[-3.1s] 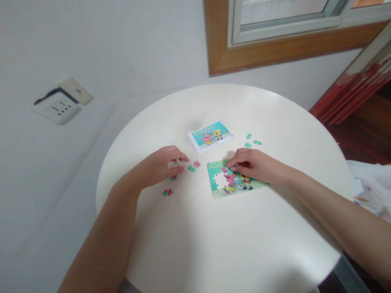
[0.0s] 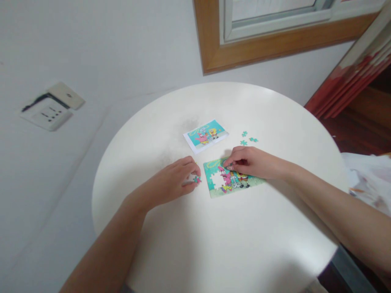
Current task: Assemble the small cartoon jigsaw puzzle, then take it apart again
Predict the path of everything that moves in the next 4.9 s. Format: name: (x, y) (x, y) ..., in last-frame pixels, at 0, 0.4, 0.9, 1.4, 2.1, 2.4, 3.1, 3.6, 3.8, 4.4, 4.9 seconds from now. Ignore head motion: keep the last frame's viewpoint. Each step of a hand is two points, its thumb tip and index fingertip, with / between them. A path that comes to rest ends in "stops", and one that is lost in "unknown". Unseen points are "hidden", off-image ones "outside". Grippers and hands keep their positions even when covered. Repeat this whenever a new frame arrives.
teal jigsaw piece with a pink patch: (197, 180) (196, 180) (212, 172) (215, 169) (217, 170) (217, 171) (217, 172) (217, 173) (216, 173) (213, 174) (211, 175)
left hand: (193, 182)/(197, 179) (195, 183)/(197, 181) (211, 176)/(212, 174) (213, 171)/(217, 169) (214, 173)/(216, 173) (215, 175)/(217, 171) (215, 178)/(219, 171) (214, 179)/(218, 172) (214, 179)/(217, 172) (211, 179)/(215, 172) (211, 179)/(213, 174)

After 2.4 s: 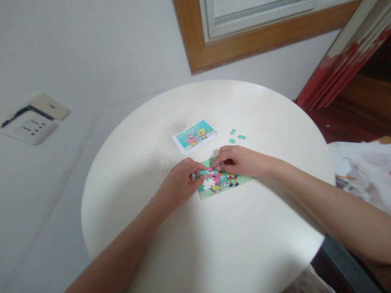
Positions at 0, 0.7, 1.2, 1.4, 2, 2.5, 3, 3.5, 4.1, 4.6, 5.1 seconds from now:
left hand: (204, 177)/(206, 172) (205, 180)/(209, 172) (204, 180)/(208, 173) (203, 181)/(207, 173) (200, 181)/(204, 174) (201, 181)/(202, 176) (196, 181)/(198, 177) (191, 179)/(195, 176) (195, 179)/(198, 175) (196, 176)/(198, 173) (192, 172)/(194, 168)
right hand: (222, 169)/(213, 171) (222, 169)/(213, 170) (222, 169)/(213, 170) (221, 169)/(213, 171) (221, 169)/(213, 171) (222, 169)/(213, 170) (222, 170)/(212, 170) (221, 169)/(212, 170) (215, 181)/(205, 183) (218, 174)/(206, 176) (238, 153)/(228, 158)

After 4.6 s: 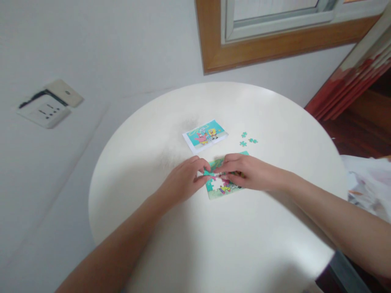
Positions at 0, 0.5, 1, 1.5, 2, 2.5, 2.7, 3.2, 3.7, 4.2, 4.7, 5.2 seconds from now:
half pink, half teal jigsaw piece: (161, 195) (161, 195) (161, 195) (161, 195) (171, 189) (190, 177) (198, 174) (220, 175) (221, 176) (217, 169) (217, 173) (217, 174)
left hand: (205, 175)/(207, 171) (202, 170)/(204, 167) (186, 157)/(188, 153) (161, 200)/(163, 188) (176, 189)/(172, 188) (189, 179)/(188, 182) (196, 179)/(197, 176) (207, 186)/(220, 185) (209, 191)/(222, 194) (206, 173)/(211, 168) (211, 180)/(214, 171) (211, 180)/(214, 172)
right hand: (229, 175)/(216, 176) (250, 156)/(239, 159) (248, 170)/(241, 176) (246, 163)/(241, 170) (245, 164)/(240, 169) (245, 165)/(238, 171) (244, 167)/(237, 172) (228, 172)/(230, 180) (221, 176)/(226, 183) (222, 166)/(221, 170) (220, 171)/(219, 175) (223, 169)/(219, 170)

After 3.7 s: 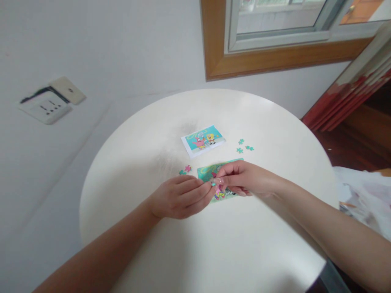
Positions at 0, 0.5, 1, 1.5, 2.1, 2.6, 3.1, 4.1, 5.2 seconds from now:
half pink, half teal jigsaw piece: (216, 182) (213, 175) (214, 178) (213, 179) (213, 182) stops
left hand: (203, 197)/(216, 200) (201, 178)/(207, 173) (206, 186)/(209, 176) (206, 186)/(210, 177) (206, 186)/(210, 178) (206, 185)/(211, 179) (206, 185)/(211, 184) (190, 170)/(184, 166) (188, 169)/(188, 167)
right hand: (215, 182)/(220, 189) (218, 172)/(217, 176) (216, 177)/(215, 181) (219, 174)/(215, 175) (217, 186)/(211, 179) (224, 184)/(215, 180) (226, 186)/(214, 190) (230, 173)/(221, 175) (229, 173)/(222, 176)

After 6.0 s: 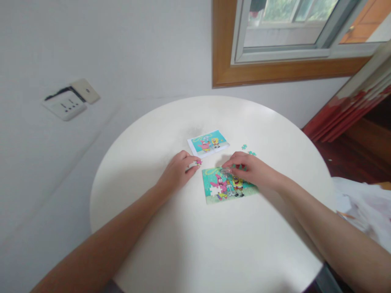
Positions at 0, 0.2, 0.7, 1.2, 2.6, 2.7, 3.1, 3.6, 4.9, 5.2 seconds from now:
pink jigsaw piece: (199, 162) (198, 162) (197, 163) (197, 162) (220, 186) (219, 186) (219, 186) (219, 179) (219, 188) (219, 188)
left hand: (197, 167)/(200, 162) (197, 165)/(199, 162) (192, 166)/(193, 158) (195, 167)/(196, 164) (213, 185)/(213, 186) (213, 186)/(213, 187) (213, 187)/(213, 188) (216, 174)/(216, 176) (215, 190)/(211, 195) (215, 190)/(210, 194)
right hand: (230, 171)/(221, 169) (215, 166)/(208, 164) (201, 165)/(196, 164) (201, 165)/(200, 164) (232, 183)/(225, 184) (233, 182)/(225, 184) (233, 183)/(225, 185) (228, 181)/(224, 185) (224, 187)/(222, 188) (223, 188)/(222, 189)

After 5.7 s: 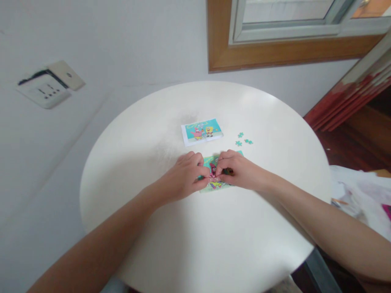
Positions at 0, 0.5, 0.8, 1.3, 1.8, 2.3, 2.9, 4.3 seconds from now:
left hand: (209, 180)/(205, 183) (207, 178)/(200, 182) (206, 180)/(203, 184) (206, 180)/(202, 184) (181, 150)/(179, 155) (174, 165)/(178, 163) (180, 165)/(183, 161) (188, 168)/(189, 164)
right hand: (217, 177)/(217, 179) (219, 177)/(215, 181) (220, 178)/(216, 182) (220, 179)/(215, 183) (228, 160)/(222, 162) (233, 155)/(227, 157) (233, 154)/(228, 156) (237, 149)/(232, 152)

